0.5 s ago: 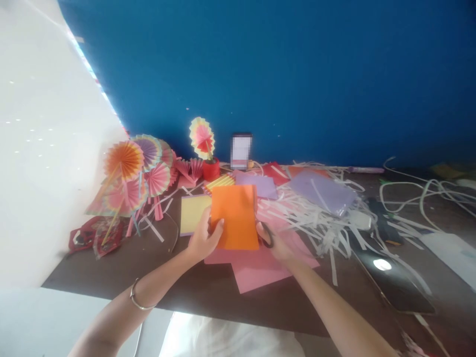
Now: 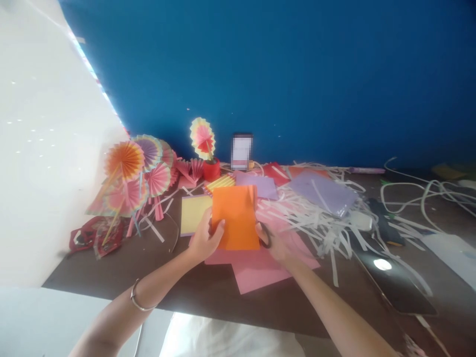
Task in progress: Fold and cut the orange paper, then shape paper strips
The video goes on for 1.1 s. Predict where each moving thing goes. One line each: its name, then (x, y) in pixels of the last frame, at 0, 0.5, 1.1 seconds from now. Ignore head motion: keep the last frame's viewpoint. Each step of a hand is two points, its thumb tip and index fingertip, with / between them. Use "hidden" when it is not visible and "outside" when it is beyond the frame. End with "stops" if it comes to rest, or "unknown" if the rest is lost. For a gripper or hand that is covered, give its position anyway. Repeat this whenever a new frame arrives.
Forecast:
right hand: (254, 221)/(251, 237) (253, 221)/(241, 231) (252, 222)/(244, 233)

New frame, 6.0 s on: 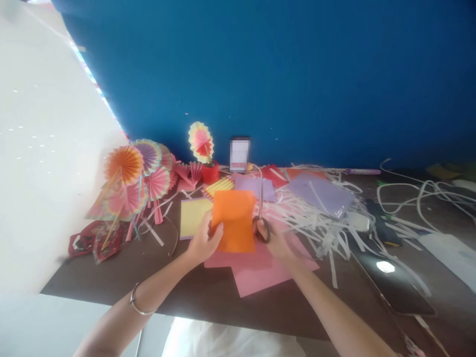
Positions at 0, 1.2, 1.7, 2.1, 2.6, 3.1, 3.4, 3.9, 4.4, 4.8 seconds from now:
orange paper sheet: (234, 220) (171, 209) (158, 222) stops
black-handled scissors: (261, 224) hidden (303, 217) (343, 242) hidden hidden hidden hidden hidden hidden
yellow-topped paper stack: (196, 218) (196, 218) (196, 218) (196, 218) (196, 218) (202, 213) (205, 212) (241, 223) (262, 238) (227, 232)
orange paper strip: hidden (206, 218) (206, 218) (206, 218) (206, 218) (207, 210) (207, 209) (211, 214) (215, 217) (203, 215)
left hand: (220, 223)/(220, 210) (162, 212)/(160, 200) (147, 224)/(140, 209) (185, 227)/(187, 221) (207, 221)/(204, 224) (204, 220)/(204, 218) (203, 221)/(206, 220) (209, 225)/(215, 228) (207, 226)/(216, 229) (200, 222)/(208, 222)

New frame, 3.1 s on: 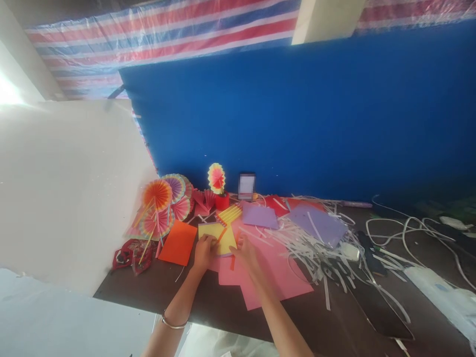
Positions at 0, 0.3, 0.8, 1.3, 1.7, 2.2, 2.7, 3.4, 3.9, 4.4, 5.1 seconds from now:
yellow-topped paper stack: (218, 239) (221, 239) (248, 249) (265, 263) (238, 256) (244, 258) stops
orange paper strip: (221, 236) (221, 235) (225, 240) (228, 243) (219, 241) (233, 240) (231, 242) (229, 246) (229, 246) (229, 246) hidden
thin tape roll: (299, 268) (299, 268) hidden hidden hidden hidden (312, 275) (273, 260) (325, 277) (326, 283) (247, 241)
left hand: (217, 243)/(216, 241) (216, 244)/(219, 244) (222, 249)/(227, 251) (220, 249)/(227, 252) (214, 245)/(221, 245) (221, 250)/(229, 250) (222, 249)/(229, 251) (273, 272)/(269, 260) (272, 257)/(270, 260) (299, 239)/(306, 239) (242, 238)/(243, 239)

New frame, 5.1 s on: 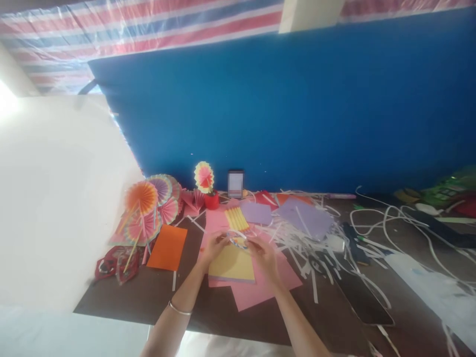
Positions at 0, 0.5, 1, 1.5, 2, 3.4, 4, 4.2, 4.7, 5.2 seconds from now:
thin tape roll: (237, 240) (240, 244) (243, 244) (244, 243) (263, 240) (259, 242) (258, 243) stops
left hand: (232, 237)/(233, 238) (232, 240)/(233, 242) (234, 242)/(234, 243) (238, 246)/(236, 246) (222, 242)/(220, 241) (228, 244)/(229, 245) (228, 243)/(229, 244) (226, 242)/(229, 245) (225, 243)/(228, 245) (228, 237)/(229, 239)
right hand: (248, 243)/(246, 241) (251, 246)/(248, 241) (254, 245)/(252, 240) (255, 243)/(254, 245) (279, 238)/(279, 237) (273, 240)/(275, 239) (271, 240)/(271, 238) stops

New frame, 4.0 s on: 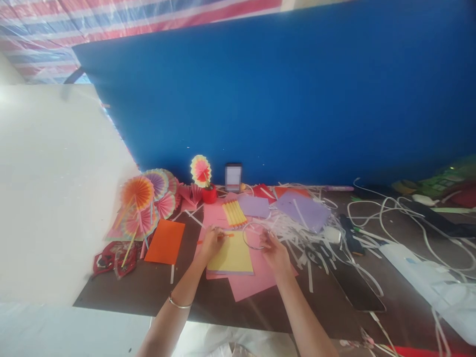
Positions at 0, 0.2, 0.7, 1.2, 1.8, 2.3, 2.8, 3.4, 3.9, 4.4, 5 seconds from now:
orange paper strip: (225, 235) (225, 235) (225, 235) (220, 233) (227, 246) (225, 232) (226, 228) stops
thin tape roll: (255, 236) (254, 236) (254, 237) (253, 238) (251, 253) (238, 256) (234, 261) hidden hidden hidden hidden
left hand: (225, 236)/(226, 237) (224, 235)/(226, 238) (223, 236)/(225, 238) (226, 231)/(226, 232) (225, 226)/(224, 222) (224, 226)/(225, 227) (221, 226)/(222, 225) (228, 229)/(231, 229) (228, 230)/(231, 230) (225, 228)/(228, 231) (220, 225)/(224, 230)
right hand: (268, 233)/(268, 230) (269, 233)/(268, 229) (267, 233)/(270, 232) (267, 232)/(267, 231) (243, 237)/(244, 240) (227, 235)/(227, 241) (223, 247)/(221, 254) (230, 228)/(228, 231) (230, 228)/(228, 230) (230, 230)/(228, 228) (237, 234)/(229, 231)

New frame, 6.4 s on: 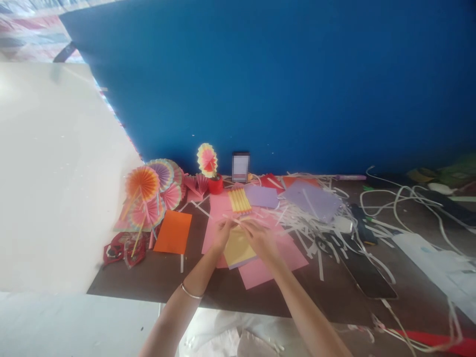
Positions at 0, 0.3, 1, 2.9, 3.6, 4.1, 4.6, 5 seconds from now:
orange paper strip: (237, 222) (237, 223) (235, 223) (237, 230) (237, 234) (241, 230) hidden hidden
left hand: (233, 218)/(239, 223) (232, 217)/(239, 221) (233, 216)/(239, 218) (234, 217)/(241, 219) (239, 224)/(241, 224) (241, 229)/(244, 235) (243, 238)/(251, 237) (243, 237)/(251, 232)
right hand: (246, 228)/(237, 224) (247, 227)/(237, 222) (245, 222)/(239, 222) (246, 221)/(240, 221) (244, 225)/(237, 224) (256, 227)/(252, 229) (263, 228)/(258, 229) (264, 226)/(259, 228)

